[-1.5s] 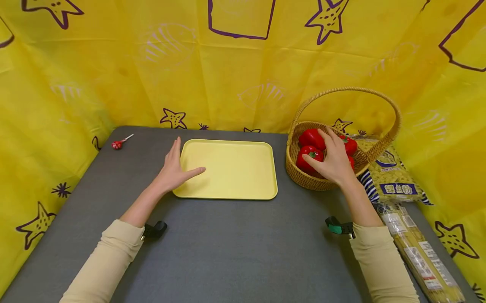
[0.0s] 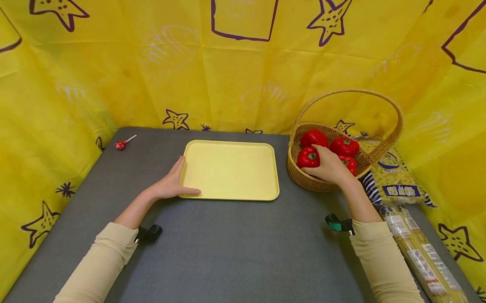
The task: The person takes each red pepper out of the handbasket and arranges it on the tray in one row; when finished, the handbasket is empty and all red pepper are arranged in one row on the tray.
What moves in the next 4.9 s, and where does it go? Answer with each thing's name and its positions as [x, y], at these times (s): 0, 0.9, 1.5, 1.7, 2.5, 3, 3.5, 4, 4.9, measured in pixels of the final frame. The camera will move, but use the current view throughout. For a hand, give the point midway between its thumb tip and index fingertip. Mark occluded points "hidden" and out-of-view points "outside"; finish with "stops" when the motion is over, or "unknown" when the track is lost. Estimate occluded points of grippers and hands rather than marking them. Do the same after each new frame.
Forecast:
red bell pepper: [308, 158] [312, 157] [312, 149] [310, 149] [286, 147] [266, 150] [249, 152] [237, 156] [215, 157]
right hand: [306, 157] [310, 154] [309, 147] [307, 146] [281, 145] [262, 147] [244, 149] [232, 154] [210, 156]

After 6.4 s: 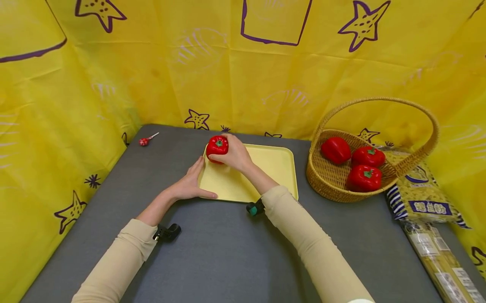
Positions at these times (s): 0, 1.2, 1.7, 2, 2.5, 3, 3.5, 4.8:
right hand: [212, 144] [214, 144] [224, 148] [229, 150] [242, 156] [259, 161] [274, 168] [329, 168]

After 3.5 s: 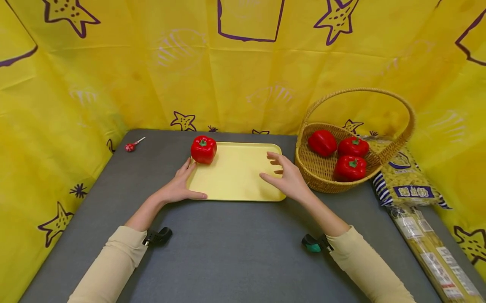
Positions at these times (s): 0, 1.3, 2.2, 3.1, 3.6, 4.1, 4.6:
red bell pepper: [350, 168] [350, 168] [350, 168] [347, 167] [346, 167] [342, 163] [334, 159]
right hand: [260, 165] [314, 161] [345, 155] [347, 165] [346, 165] [341, 161] [334, 155]

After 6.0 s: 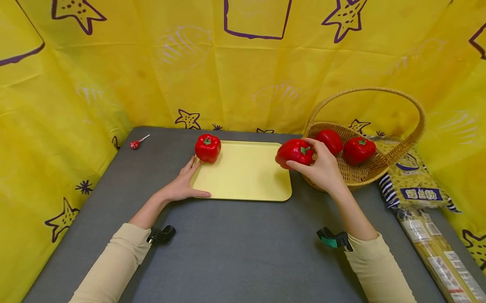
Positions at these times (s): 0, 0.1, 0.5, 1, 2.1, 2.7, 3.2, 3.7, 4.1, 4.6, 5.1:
red bell pepper: [295, 154] [289, 154] [273, 152] [257, 149] [236, 151] [231, 151] stops
right hand: [294, 150] [289, 150] [270, 148] [254, 146] [232, 147] [226, 148] [224, 147] [226, 146] [233, 145] [243, 144] [255, 145]

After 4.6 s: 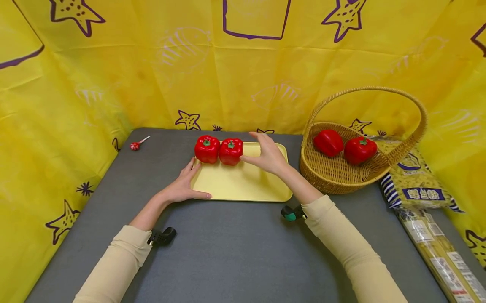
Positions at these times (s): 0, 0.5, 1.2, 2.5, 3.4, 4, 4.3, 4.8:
right hand: [243, 145] [255, 146] [286, 148] [342, 143] [363, 140] [361, 143] [360, 144] [357, 145]

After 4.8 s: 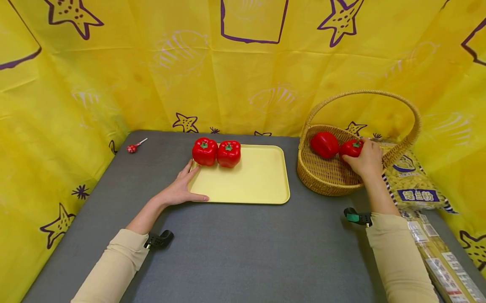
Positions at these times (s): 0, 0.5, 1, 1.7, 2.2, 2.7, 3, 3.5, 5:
red bell pepper: [352, 151] [347, 150] [335, 149] [319, 147] [300, 151] [285, 156] [277, 159] [272, 159] [254, 156]
right hand: [353, 147] [348, 146] [335, 144] [318, 144] [299, 148] [283, 153] [274, 156] [268, 157] [250, 154]

